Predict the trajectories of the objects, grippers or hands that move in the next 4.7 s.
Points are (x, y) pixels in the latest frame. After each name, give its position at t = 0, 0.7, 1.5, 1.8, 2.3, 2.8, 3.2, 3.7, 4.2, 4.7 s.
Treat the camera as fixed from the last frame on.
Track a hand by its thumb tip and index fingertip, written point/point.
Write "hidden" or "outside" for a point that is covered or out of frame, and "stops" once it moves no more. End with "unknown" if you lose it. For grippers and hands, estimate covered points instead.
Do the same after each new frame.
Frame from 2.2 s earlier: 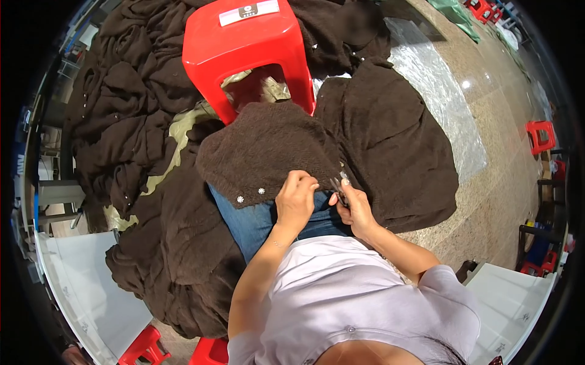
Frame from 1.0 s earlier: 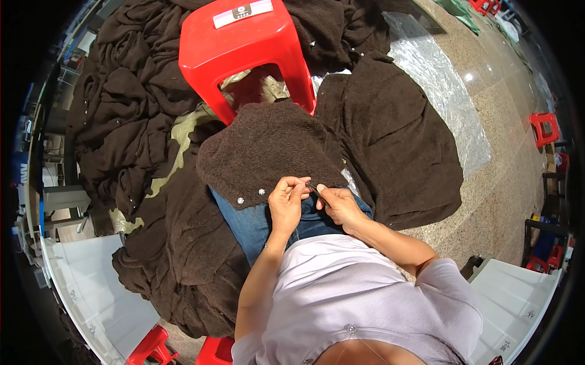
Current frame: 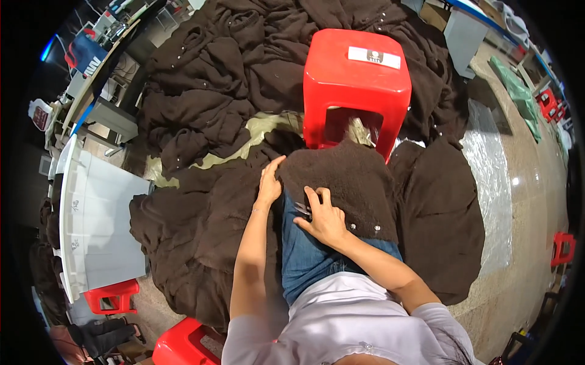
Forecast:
brown knit cardigan with buttons: (343, 187) (427, 175) (533, 202) (467, 219) (430, 206) stops
brown knit cardigan with buttons: hidden hidden hidden hidden hidden (222, 240) (219, 242) (211, 228) (200, 250) (212, 245)
small thread snips: (303, 211) (567, 230) hidden (456, 306) (408, 283) (396, 210) (341, 226) (351, 229) (346, 218) (363, 211)
left hand: (281, 177)/(283, 158) (301, 142)/(308, 130) (487, 100)/(503, 107) (421, 166)/(431, 169) (390, 186)/(396, 171) (235, 236)/(223, 232) (228, 228)/(214, 225) (206, 222)/(189, 217) (293, 219)/(295, 213) (190, 235)/(189, 226)
right hand: (303, 218)/(312, 196) (560, 212)/(561, 205) unknown

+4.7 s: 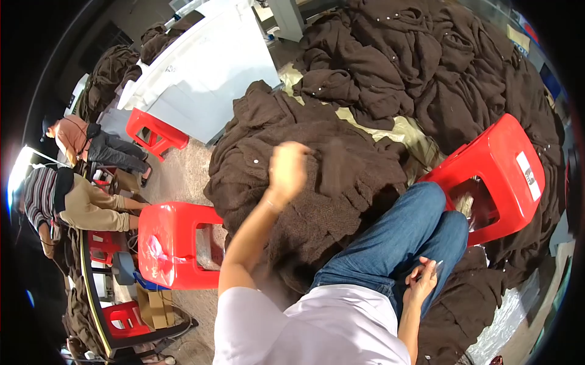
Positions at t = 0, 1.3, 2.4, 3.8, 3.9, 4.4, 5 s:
brown knit cardigan with buttons: (311, 182) (373, 188) (495, 207) (426, 228) stops
small thread snips: (434, 269) (527, 245) (529, 327) (443, 314) (445, 313) (423, 293) (416, 292)
left hand: (300, 157)/(307, 149) (496, 222)/(503, 229) (509, 154)/(530, 154) (368, 228)/(374, 220) (367, 222)/(372, 218) (381, 235)/(383, 220) (371, 218)/(370, 219)
right hand: (435, 261)/(422, 261) (510, 229)/(509, 220) (530, 313)/(533, 309) (439, 309)/(443, 304) (442, 307)/(445, 302) (422, 287)/(424, 279) (414, 286)/(417, 279)

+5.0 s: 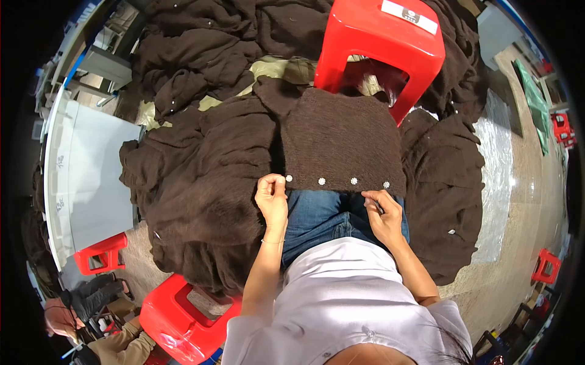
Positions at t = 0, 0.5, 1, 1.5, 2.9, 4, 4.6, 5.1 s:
brown knit cardigan with buttons: (340, 141) (343, 142) (349, 142) (353, 142) (354, 142) (353, 140) (351, 142) (347, 141)
small thread snips: (378, 205) (373, 200) (391, 208) (388, 211) (398, 209) (381, 196) (372, 207) (351, 180)
left hand: (279, 177)/(280, 177) (326, 191)/(321, 178) (310, 178)/(308, 179) (345, 186)/(343, 183) (375, 194)/(372, 187) (368, 192)/(370, 191) (316, 193)/(314, 188) (309, 184)/(311, 177)
right hand: (371, 201)/(367, 194) (363, 201)/(360, 198) (376, 208)/(372, 208) (375, 207)/(369, 208) (408, 201)/(388, 217) (385, 192)/(374, 212) (361, 206)/(357, 203) (338, 177)/(350, 198)

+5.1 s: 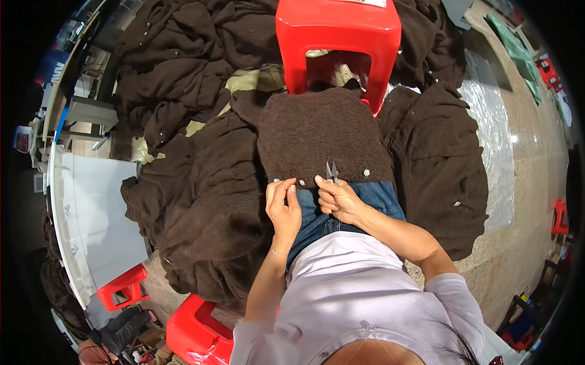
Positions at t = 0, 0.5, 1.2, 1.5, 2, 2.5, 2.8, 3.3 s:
brown knit cardigan with buttons: (320, 137) (322, 137) (319, 135) (319, 136) (318, 136) (320, 136) (317, 136) (310, 123)
small thread snips: (332, 174) (334, 173) (325, 169) (327, 168) (326, 168) (335, 171) (314, 188) (337, 159)
left hand: (293, 187)/(293, 180) (305, 188)/(299, 184) (309, 188)/(301, 179) (311, 189)/(302, 178) (305, 188)/(300, 185) (266, 182)/(266, 170) (265, 164)/(255, 145) (251, 128)/(257, 122)
right hand: (318, 175)/(335, 193) (321, 175)/(337, 194) (311, 172)/(322, 186) (312, 172)/(323, 188) (312, 173)/(327, 189) (323, 171)/(323, 192) (299, 198)/(302, 183) (324, 170)/(326, 160)

